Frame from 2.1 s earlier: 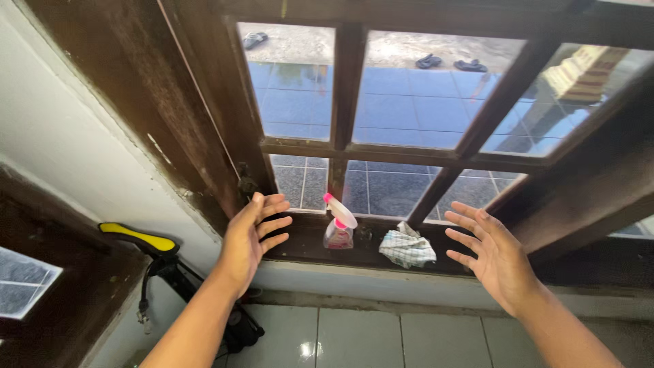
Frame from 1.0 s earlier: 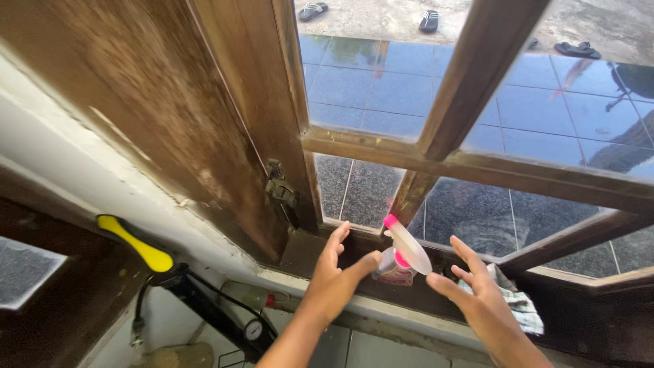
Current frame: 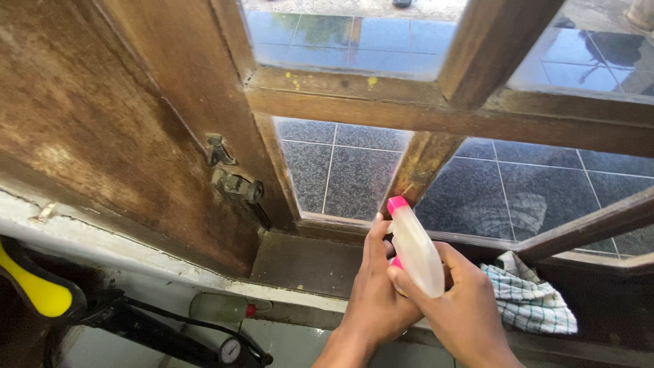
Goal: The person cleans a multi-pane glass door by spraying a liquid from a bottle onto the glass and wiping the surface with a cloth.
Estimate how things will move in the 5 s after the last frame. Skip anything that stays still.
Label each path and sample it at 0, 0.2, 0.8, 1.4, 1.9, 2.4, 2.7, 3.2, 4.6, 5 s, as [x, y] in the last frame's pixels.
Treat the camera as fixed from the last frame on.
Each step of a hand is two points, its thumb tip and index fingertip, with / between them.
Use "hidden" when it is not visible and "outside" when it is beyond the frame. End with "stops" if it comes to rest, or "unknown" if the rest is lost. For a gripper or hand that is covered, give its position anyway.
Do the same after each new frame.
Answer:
clear spray bottle with pink nozzle: [414, 262] [422, 282] [562, 312] outside outside outside outside outside outside outside
green and white checkered cloth: [527, 301] [527, 301] [574, 301] [619, 301] [631, 303] outside outside outside outside outside
left hand: [434, 287]/[383, 219] [439, 292]/[411, 238] [594, 342]/[589, 272] [581, 345]/[621, 292] [607, 301]/[625, 281] outside outside outside outside outside
right hand: [393, 273]/[411, 249] [417, 305]/[420, 267] [530, 316]/[551, 255] outside outside outside outside outside outside outside

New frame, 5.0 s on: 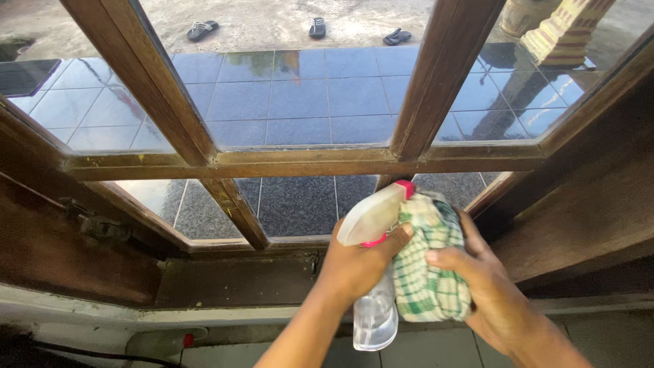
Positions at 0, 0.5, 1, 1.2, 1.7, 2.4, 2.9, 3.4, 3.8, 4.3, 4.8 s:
clear spray bottle with pink nozzle: [371, 237] [395, 244] [423, 243] [425, 241] [417, 238] [394, 231] [392, 234] [386, 239] [382, 239] [379, 241] [373, 238]
green and white checkered cloth: [427, 262] [457, 254] [493, 231] [487, 229] [480, 188] [429, 196] [434, 206] [422, 203] [452, 202] [482, 185] [445, 205]
left hand: [413, 231]/[403, 201] [456, 242]/[434, 208] [480, 244]/[440, 234] [476, 232]/[439, 232] [461, 221]/[430, 224] [439, 212]/[411, 211] [433, 214]/[407, 213] [426, 216]/[402, 214] [423, 214]/[399, 214] [423, 214]/[399, 206] [414, 213]/[392, 213]
right hand: [433, 257]/[424, 215] [450, 255]/[448, 213] [489, 235]/[504, 200] [484, 233]/[499, 201] [471, 199]/[506, 172] [421, 221]/[425, 198] [430, 225]/[433, 202] [407, 225]/[421, 203] [449, 210]/[475, 192] [479, 189]/[514, 177] [442, 218]/[466, 192]

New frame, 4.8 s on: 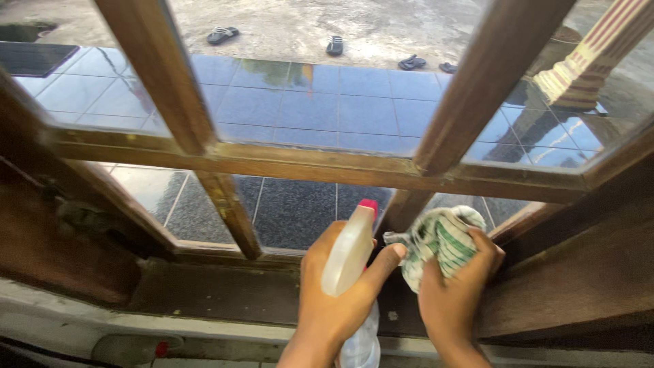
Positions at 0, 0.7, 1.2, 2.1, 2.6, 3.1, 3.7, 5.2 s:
clear spray bottle with pink nozzle: [343, 274] [302, 271] [215, 273] [164, 267] [179, 251] [167, 256] [155, 256] [112, 250]
green and white checkered cloth: [441, 243] [407, 254] [342, 193] [317, 223] [326, 233] [287, 228] [283, 200] [231, 190]
left hand: [399, 250]/[373, 246] [348, 244]/[321, 242] [265, 239]/[248, 233] [211, 245]/[196, 236] [217, 231]/[204, 227] [211, 231]/[200, 232] [201, 230]/[198, 207] [144, 232]/[133, 227]
right hand: [436, 258]/[468, 230] [403, 271]/[436, 238] [331, 204]/[361, 186] [307, 234]/[319, 218] [312, 256]/[322, 229] [280, 252]/[290, 231] [280, 217]/[294, 195] [231, 209]/[238, 183]

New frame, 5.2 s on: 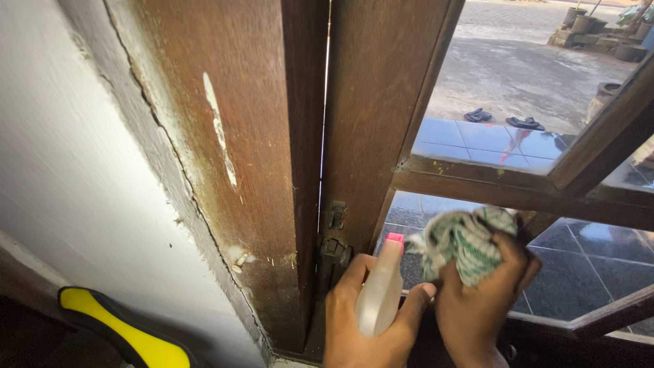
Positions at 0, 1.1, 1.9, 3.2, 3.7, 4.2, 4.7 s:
clear spray bottle with pink nozzle: [378, 307] [358, 310] [355, 331] [408, 260] [412, 251] [403, 254] [363, 268]
green and white checkered cloth: [465, 243] [416, 270] [425, 245] [515, 226] [549, 208] [546, 211] [479, 187]
left hand: [429, 292]/[393, 281] [396, 291]/[377, 283] [401, 310]/[374, 295] [490, 245]/[443, 229] [499, 234]/[449, 185] [478, 228]/[436, 180] [439, 252]/[405, 211]
right hand: [455, 264]/[488, 238] [401, 283]/[420, 265] [411, 252]/[431, 236] [505, 256]/[552, 192] [525, 238]/[605, 164] [526, 237]/[602, 169] [457, 216]/[527, 165]

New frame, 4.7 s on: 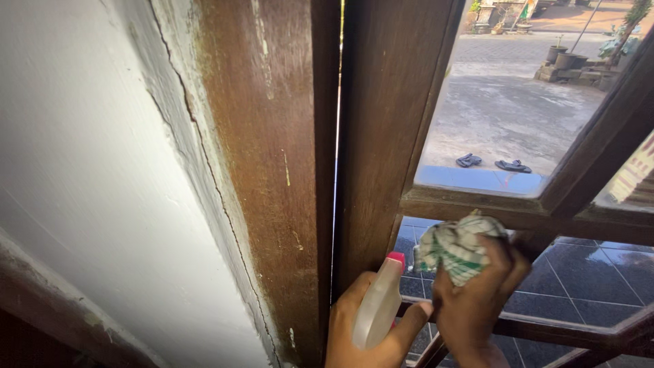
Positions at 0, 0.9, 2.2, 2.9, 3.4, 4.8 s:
clear spray bottle with pink nozzle: [374, 323] [362, 309] [393, 294] [570, 343] [625, 335] [581, 325]
green and white checkered cloth: [457, 249] [439, 286] [440, 254] [648, 338] outside [571, 283]
left hand: [427, 309]/[402, 275] [414, 299]/[389, 255] [448, 282]/[425, 241] [637, 367]/[597, 318] outside/[643, 304] [638, 324]/[602, 277]
right hand: [444, 271]/[488, 235] [432, 303]/[442, 275] [423, 278]/[428, 263] [640, 358]/outside outside [560, 297]/[582, 269]

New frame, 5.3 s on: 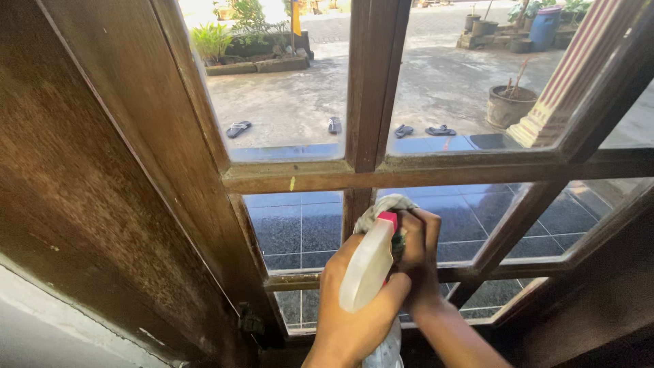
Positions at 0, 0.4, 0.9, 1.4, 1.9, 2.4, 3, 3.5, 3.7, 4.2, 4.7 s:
clear spray bottle with pink nozzle: [364, 283] [369, 291] [368, 283] [376, 277] [403, 265] [418, 264] [465, 268] [501, 272] [495, 276] [490, 275] [483, 267]
green and white checkered cloth: [388, 208] [430, 221] [437, 256] [420, 258] [453, 215] [464, 206] [508, 245] [548, 249] [557, 250] [531, 221] [526, 211]
left hand: [398, 280]/[388, 249] [407, 285]/[395, 259] [406, 278]/[391, 245] [415, 268]/[398, 245] [442, 258]/[426, 238] [458, 257]/[443, 236] [503, 262]/[489, 241] [543, 269]/[526, 241] [530, 270]/[517, 259] [525, 272]/[513, 267] [520, 263]/[507, 252]
right hand: [380, 243]/[402, 215] [416, 236]/[447, 211] [435, 270]/[451, 242] [416, 274]/[427, 245] [447, 232]/[481, 202] [454, 226]/[486, 195] [500, 262]/[530, 234] [545, 258]/[577, 230] [553, 258]/[587, 230] [526, 237]/[565, 207] [518, 227]/[558, 200]

